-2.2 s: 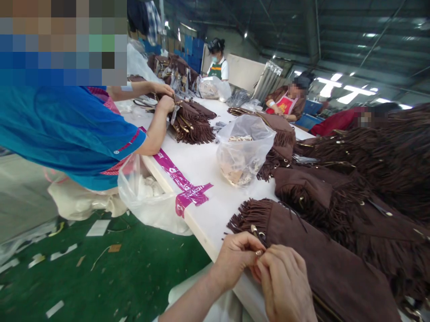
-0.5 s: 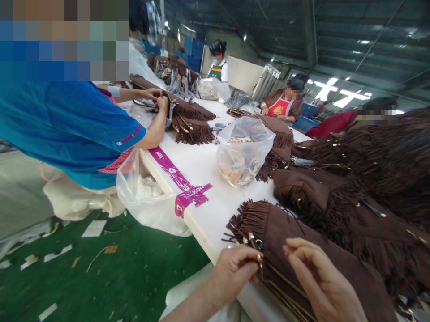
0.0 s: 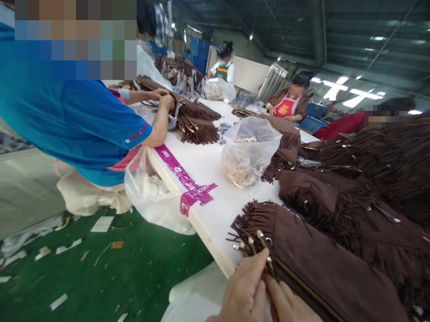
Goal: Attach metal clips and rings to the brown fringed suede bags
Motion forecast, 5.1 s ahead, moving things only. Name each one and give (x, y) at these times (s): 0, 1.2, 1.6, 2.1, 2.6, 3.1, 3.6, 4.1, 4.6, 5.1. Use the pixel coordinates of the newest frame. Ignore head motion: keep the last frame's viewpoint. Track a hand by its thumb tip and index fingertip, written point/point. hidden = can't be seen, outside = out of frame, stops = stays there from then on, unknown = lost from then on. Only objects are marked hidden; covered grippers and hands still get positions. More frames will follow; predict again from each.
gold metal clip with suede pull: hidden (253, 250) (255, 251) (255, 246) (254, 246) (256, 249) (255, 249) (251, 246) (246, 244) hidden
left hand: (261, 280)/(265, 251) (259, 256)/(257, 248) (252, 260)/(260, 255) (260, 255)/(256, 243) (256, 251)/(252, 254) (250, 251)/(251, 252) (251, 253)/(251, 258) (247, 238)/(247, 242) (189, 247)/(193, 243) (232, 254)/(238, 239)
right hand: (276, 297)/(261, 270) (260, 252)/(255, 254) (262, 253)/(259, 261) (269, 261)/(263, 255) (259, 257)/(254, 255) (261, 256)/(258, 261) (260, 256)/(257, 260) (258, 255)/(253, 257) (256, 286)/(248, 275) (255, 278)/(257, 249)

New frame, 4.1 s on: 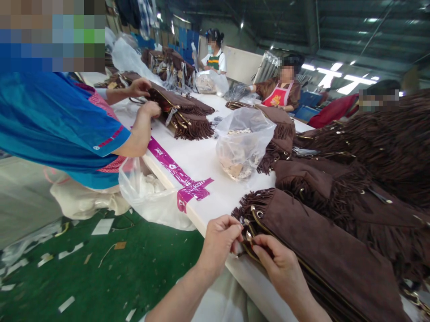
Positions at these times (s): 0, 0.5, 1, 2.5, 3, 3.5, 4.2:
gold metal clip with suede pull: hidden (233, 239) (234, 238) (245, 236) (245, 228) (247, 227) (250, 227)
left hand: (243, 229)/(244, 232) (188, 242)/(192, 238) (231, 246)/(236, 231) (247, 242)/(247, 247) (251, 233)/(247, 237) (252, 232)/(256, 236) (247, 231)/(251, 239)
right hand: (255, 245)/(251, 246) (255, 274)/(247, 264) (254, 266)/(254, 239) (252, 236)/(249, 243) (257, 236)/(251, 235) (256, 229)/(248, 227) (255, 232)/(250, 227)

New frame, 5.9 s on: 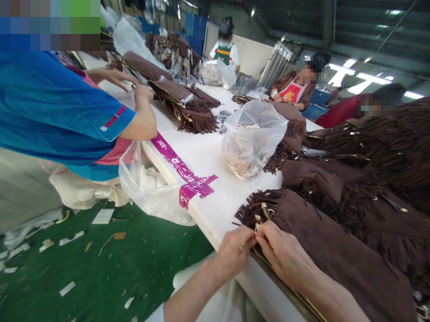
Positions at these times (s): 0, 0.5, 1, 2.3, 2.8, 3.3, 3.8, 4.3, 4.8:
gold metal clip with suede pull: (255, 233) (251, 234) (245, 232) (244, 225) (245, 227) (243, 229) (247, 226) (245, 229) (250, 228)
left hand: (253, 239)/(256, 249) (252, 241)/(255, 240) (247, 232)/(248, 240) (250, 234)/(249, 237) (249, 234)/(249, 235) (249, 235)/(248, 238) (253, 234)/(252, 233) (254, 235)/(255, 243) (255, 234)/(259, 245)
right hand: (261, 236)/(260, 243) (262, 240)/(252, 232) (257, 239)/(251, 235) (254, 232)/(252, 241) (253, 220)/(250, 227) (252, 233)/(250, 241) (257, 226)/(251, 228) (261, 237)/(256, 234) (258, 233)/(254, 235)

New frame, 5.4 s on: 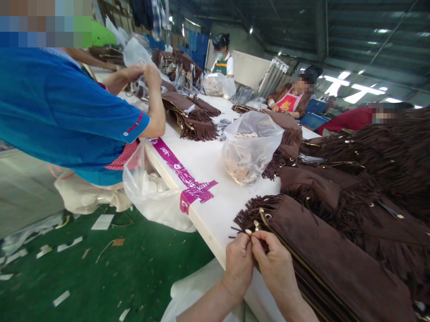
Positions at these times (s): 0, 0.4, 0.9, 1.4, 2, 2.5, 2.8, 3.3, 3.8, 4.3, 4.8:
gold metal clip with suede pull: (248, 233) (247, 232) (248, 233) (245, 235) (246, 242) (249, 244) (260, 248) (265, 252) (262, 253) (257, 251) (248, 243)
left hand: (252, 240)/(256, 249) (251, 241)/(256, 248) (250, 241)/(253, 251) (249, 240)/(250, 241) (248, 247)/(252, 244) (249, 250)/(254, 246) (260, 253)/(266, 250) (263, 255)/(272, 253) (264, 257)/(268, 257) (264, 260)/(263, 257) (246, 239)/(246, 248)
right hand: (256, 237)/(252, 237) (254, 237)/(252, 239) (257, 245)/(253, 249) (257, 245)/(249, 233) (253, 248)/(249, 244) (256, 254)/(252, 252) (263, 255)/(259, 248) (272, 260)/(267, 252) (271, 257)/(264, 254) (262, 257)/(259, 255) (261, 260)/(255, 252)

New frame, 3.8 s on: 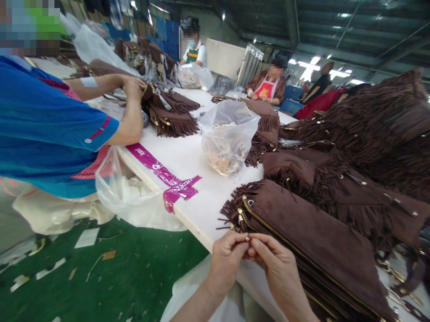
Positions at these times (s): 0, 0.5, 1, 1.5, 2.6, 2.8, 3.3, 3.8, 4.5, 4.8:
gold metal clip with suede pull: (247, 238) (242, 238) (233, 231) (230, 232) (234, 227) (235, 225) (234, 228) (232, 228) (235, 232) (240, 231)
left hand: (249, 242)/(253, 241) (248, 244)/(248, 241) (230, 228)/(232, 237) (229, 228)/(234, 239) (234, 221)/(235, 235) (235, 219)/(235, 232) (232, 223)/(236, 235) (231, 224)/(234, 235) (236, 224)/(235, 239) (241, 224)/(239, 240)
right hand: (254, 241)/(249, 239) (246, 242)/(244, 240) (246, 245)/(242, 238) (240, 234)/(232, 233) (240, 227)/(236, 230) (241, 228)/(236, 230) (243, 223)/(238, 226) (245, 225)/(242, 228) (244, 241)/(238, 234) (246, 240)/(242, 234)

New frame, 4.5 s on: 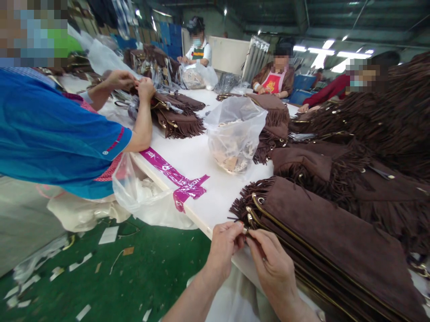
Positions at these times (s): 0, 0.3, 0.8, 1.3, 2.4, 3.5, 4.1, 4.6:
gold metal clip with suede pull: (245, 231) (250, 230) (248, 228) (253, 223) (240, 225) (242, 234) (247, 231) (245, 229)
left hand: (246, 222)/(245, 237) (251, 223)/(249, 238) (249, 220)/(248, 235) (255, 214)/(254, 227) (236, 228)/(244, 225) (253, 240)/(245, 231) (251, 239)/(247, 227) (252, 238)/(246, 227)
right hand: (255, 240)/(249, 233) (257, 239)/(252, 232) (262, 242)/(260, 248) (263, 229)/(256, 224) (260, 231)/(257, 232) (260, 234)/(254, 232) (258, 231)/(250, 235) (256, 231)/(249, 231)

